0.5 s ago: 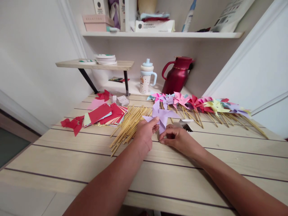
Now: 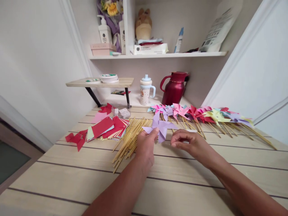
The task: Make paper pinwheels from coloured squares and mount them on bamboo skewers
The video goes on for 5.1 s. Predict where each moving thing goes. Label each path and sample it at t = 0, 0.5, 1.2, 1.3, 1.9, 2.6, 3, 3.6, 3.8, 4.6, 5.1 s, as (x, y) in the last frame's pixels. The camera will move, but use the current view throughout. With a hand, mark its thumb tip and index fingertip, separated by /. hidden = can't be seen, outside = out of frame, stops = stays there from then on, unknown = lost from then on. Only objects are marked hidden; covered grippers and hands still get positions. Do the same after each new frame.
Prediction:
lilac paper pinwheel: (159, 127) (162, 126) (171, 131) (172, 131) (172, 131) (173, 131) (173, 131) (174, 131) (173, 130) (175, 132) (176, 132)
left hand: (160, 127)/(158, 129) (163, 128)/(160, 127) (170, 133)/(172, 134) (170, 133)/(172, 134) (170, 133)/(174, 134) (169, 134)/(172, 134) (169, 133)/(173, 135) (167, 132)/(171, 133) stops
right hand: (170, 142)/(172, 146) (179, 135)/(179, 137) (177, 137)/(178, 139) (177, 136)/(178, 139) (176, 136)/(178, 139) (175, 137)/(176, 138) (174, 136)/(176, 138) (174, 135)/(180, 129) (173, 134)/(180, 120) (173, 135)/(175, 121) (172, 134)/(171, 132)

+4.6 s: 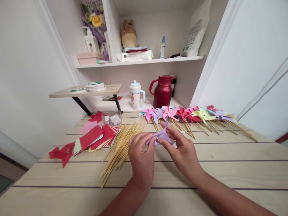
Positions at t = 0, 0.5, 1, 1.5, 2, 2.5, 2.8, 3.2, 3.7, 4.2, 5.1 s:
lilac paper pinwheel: (161, 136) (162, 136) (162, 136) (159, 137) (161, 138) (159, 138) (166, 143) (172, 144) (171, 148) (169, 146) (161, 136)
left hand: (154, 137)/(156, 136) (152, 138)/(157, 137) (152, 138)/(156, 135) (152, 137)/(152, 136) (153, 138)/(156, 137) (154, 138)/(157, 139) (156, 141)/(163, 142) (155, 139)/(156, 129) (158, 142)/(163, 137) (159, 142)/(167, 142) (158, 138)/(158, 139)
right hand: (160, 139)/(161, 125) (159, 139)/(159, 137) (160, 138)/(159, 133) (159, 138)/(159, 137) (160, 139)/(159, 137) (160, 138)/(159, 137) (166, 140)/(165, 137) (175, 140)/(173, 140) (175, 144)/(172, 143) (172, 142)/(169, 143) (163, 144)/(164, 128)

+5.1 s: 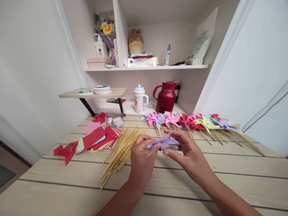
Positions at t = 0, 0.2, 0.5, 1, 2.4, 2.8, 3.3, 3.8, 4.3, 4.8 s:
lilac paper pinwheel: (163, 142) (169, 147) (172, 155) (173, 157) (164, 144) (165, 145) (163, 151) stops
small metal pin: hidden hidden hidden hidden (165, 144) (165, 145) (163, 151) stops
left hand: (160, 143)/(160, 145) (158, 146)/(164, 145) (157, 148)/(168, 148) (158, 150)/(170, 151) (134, 170)/(142, 177) (110, 156)/(109, 155) (107, 149)/(108, 151) (110, 150)/(119, 148) (114, 153)/(122, 150) (110, 154)/(118, 149)
right hand: (164, 150)/(167, 134) (167, 150)/(168, 141) (171, 150)/(172, 151) (172, 150)/(171, 152) (166, 143)/(167, 146) (166, 143)/(166, 145) (164, 148)/(164, 151) (162, 148)/(164, 152) (162, 148)/(162, 151) (163, 146)/(164, 150)

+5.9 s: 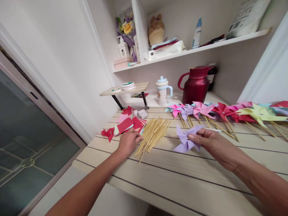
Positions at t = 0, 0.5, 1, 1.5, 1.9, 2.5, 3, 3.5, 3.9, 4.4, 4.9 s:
lilac paper pinwheel: (187, 139) (187, 139) (193, 135) (216, 123) (204, 126) (191, 131) (184, 136) (190, 140) (192, 143) (194, 146) (194, 146)
small metal pin: (188, 139) (187, 139) (193, 135) (193, 134) (193, 133) (192, 131) hidden hidden hidden hidden hidden
bamboo skewer: hidden (149, 131) (146, 133) (164, 153) (182, 148) stops
left hand: (142, 138)/(140, 139) (142, 138)/(141, 139) (140, 136)/(141, 140) (153, 153)/(152, 157) (167, 139)/(168, 140) (187, 138)/(180, 130) (179, 135)/(177, 137) (177, 138)/(180, 138) (177, 143)/(185, 141) (179, 146)/(190, 146) (182, 148)/(193, 147)
right hand: (187, 135)/(187, 138) (187, 135)/(186, 139) (194, 132)/(192, 134) (218, 118)/(218, 122) (208, 123)/(207, 125) (193, 128)/(194, 132) (188, 133)/(188, 137) (189, 141)/(191, 137) (191, 142)/(193, 137) (194, 143)/(195, 143) (195, 143)/(191, 145)

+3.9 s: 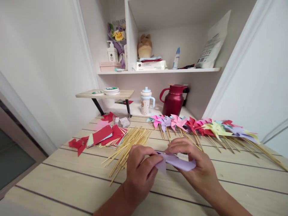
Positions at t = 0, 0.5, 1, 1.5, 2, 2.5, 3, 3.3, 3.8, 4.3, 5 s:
lilac paper pinwheel: (170, 160) (172, 164) (172, 164) (202, 130) (209, 127) (202, 126) (192, 129) (192, 129) (196, 129) (198, 129) (180, 155)
bamboo skewer: (160, 165) (160, 165) (160, 165) (160, 165) (152, 168) (161, 155) (170, 154) (171, 155) (170, 154) (171, 153) (161, 144)
left hand: (155, 159)/(164, 158) (158, 164)/(168, 164) (160, 166)/(171, 165) (163, 154)/(164, 156) (157, 164)/(162, 168) (162, 151)/(166, 154) (171, 151)/(174, 153) (175, 154)/(179, 150) (174, 153)/(178, 152) (174, 151)/(179, 152) (162, 145)/(171, 142)
right hand: (169, 158)/(171, 154) (172, 159)/(172, 160) (173, 160)/(169, 162) (200, 131)/(207, 132) (205, 130)/(214, 132) (201, 128)/(206, 128) (193, 128)/(193, 127) (192, 128)/(194, 127) (197, 128)/(196, 125) (200, 127)/(198, 126) (185, 150)/(181, 150)

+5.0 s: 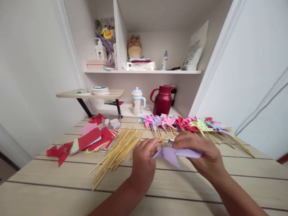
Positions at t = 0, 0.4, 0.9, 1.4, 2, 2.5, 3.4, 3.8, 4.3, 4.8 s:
lilac paper pinwheel: (172, 154) (177, 154) (178, 155) (178, 155) (178, 155) (178, 154) (185, 156) (189, 159) (187, 155) (196, 154)
bamboo skewer: (153, 144) (159, 147) (160, 148) (160, 148) (161, 149) (160, 149) (165, 150) (171, 153) (158, 144) (159, 145)
left hand: (154, 146)/(163, 141) (157, 149)/(166, 145) (154, 152)/(168, 147) (154, 151)/(168, 147) (155, 150)/(168, 147) (155, 150)/(169, 146) (163, 152)/(170, 145) (164, 157)/(173, 148) (160, 145)/(160, 132) (154, 143)/(159, 143)
right hand: (177, 148)/(173, 148) (180, 149)/(178, 148) (181, 149)/(179, 147) (180, 148)/(178, 148) (180, 149)/(179, 148) (180, 148)/(178, 148) (183, 150)/(191, 138) (189, 154)/(189, 150) (191, 152)/(191, 148) (199, 148)/(200, 144)

